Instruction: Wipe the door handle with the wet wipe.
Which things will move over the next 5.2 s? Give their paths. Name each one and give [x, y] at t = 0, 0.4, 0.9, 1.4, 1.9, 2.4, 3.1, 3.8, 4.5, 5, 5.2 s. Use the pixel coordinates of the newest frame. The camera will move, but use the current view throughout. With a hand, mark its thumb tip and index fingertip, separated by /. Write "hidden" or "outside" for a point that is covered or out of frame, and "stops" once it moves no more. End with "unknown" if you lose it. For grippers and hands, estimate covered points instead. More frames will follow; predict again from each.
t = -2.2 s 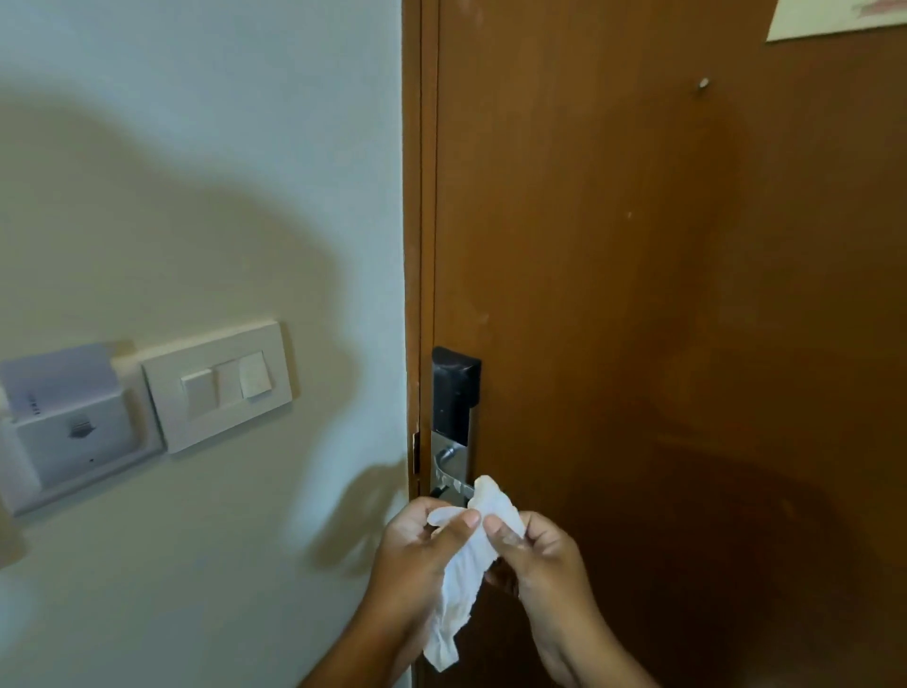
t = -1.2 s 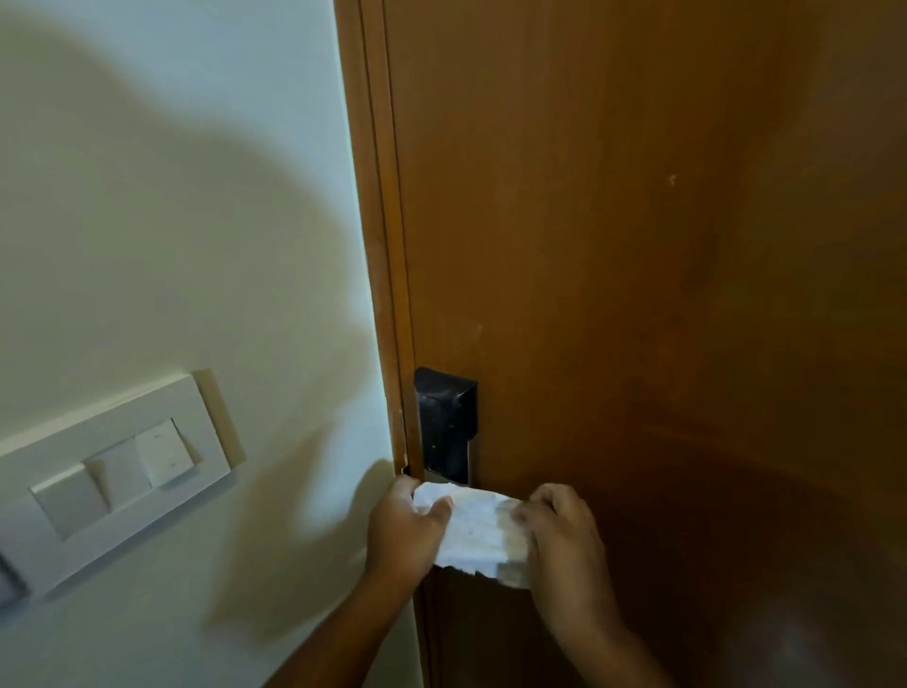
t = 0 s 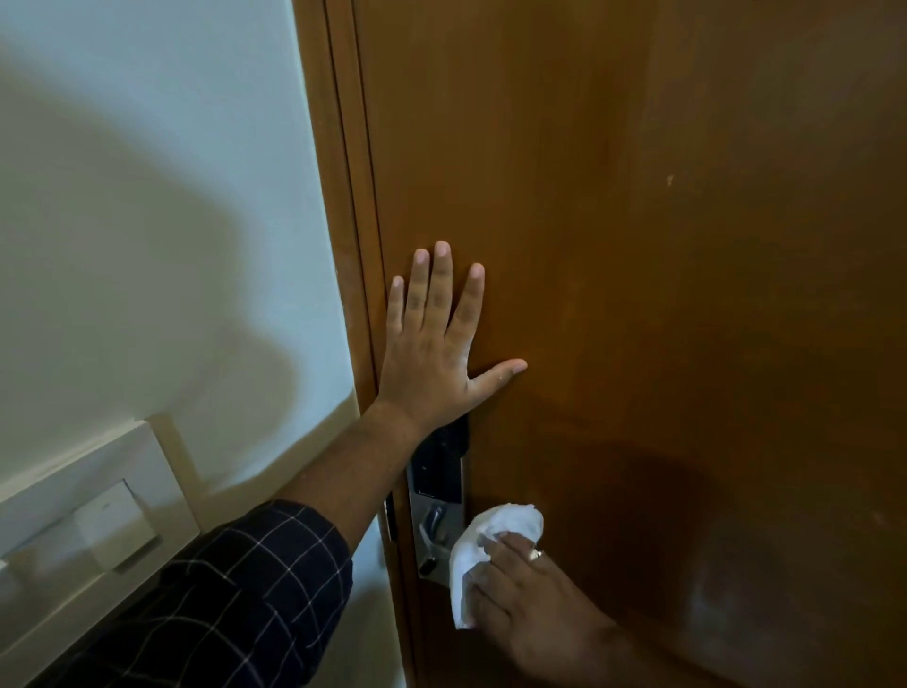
white wet wipe: [485, 546] [475, 527] [478, 580] [511, 570] [502, 587] [444, 553] [456, 561] [430, 550] [485, 587] outside [532, 661]
left hand: [520, 354]/[470, 261] [517, 350]/[471, 258] [516, 350]/[468, 260] [514, 351]/[467, 261] [514, 353]/[468, 264] [515, 353]/[467, 265] [517, 353]/[469, 264] [514, 353]/[467, 264] [517, 354]/[472, 265] [509, 359]/[469, 276] [504, 491]/[479, 435]
right hand: [480, 575]/[477, 568] [414, 544]/[402, 490] [496, 583]/[491, 563] [429, 525]/[433, 528] [518, 575]/[494, 551] [480, 606]/[452, 554] [484, 585]/[447, 550] [433, 578]/[408, 530] [521, 572]/[514, 536] [462, 682]/[434, 671] [542, 640]/[529, 625]

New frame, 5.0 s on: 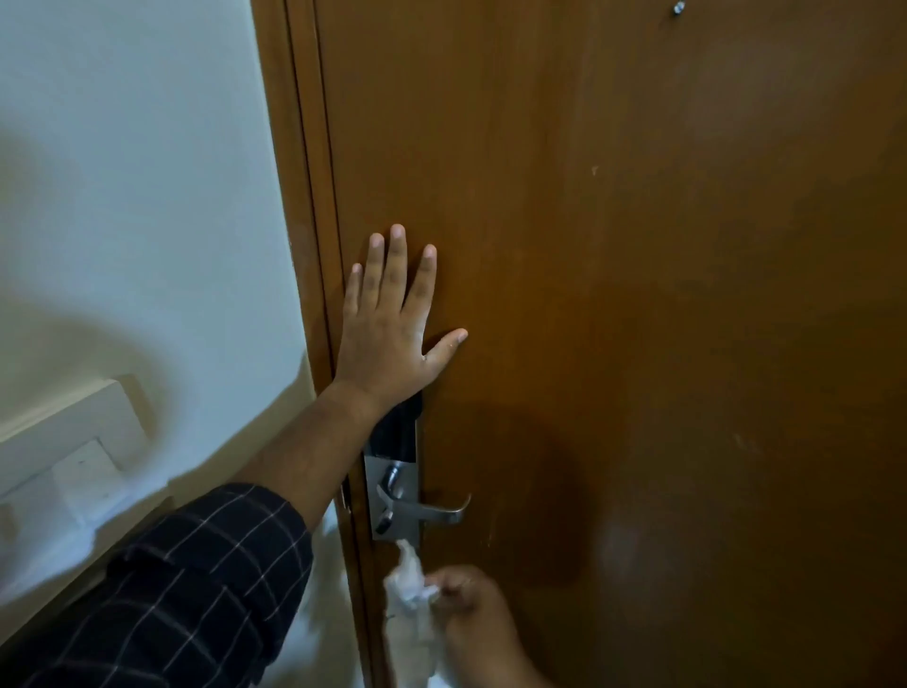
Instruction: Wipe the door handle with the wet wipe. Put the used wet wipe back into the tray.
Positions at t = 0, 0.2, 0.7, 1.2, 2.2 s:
white wet wipe: [410, 617] [487, 579] outside outside hidden
left hand: [461, 325]/[424, 249] [463, 435]/[437, 392] outside outside unknown
right hand: [426, 608]/[402, 602] [494, 562]/[484, 550] outside outside unknown

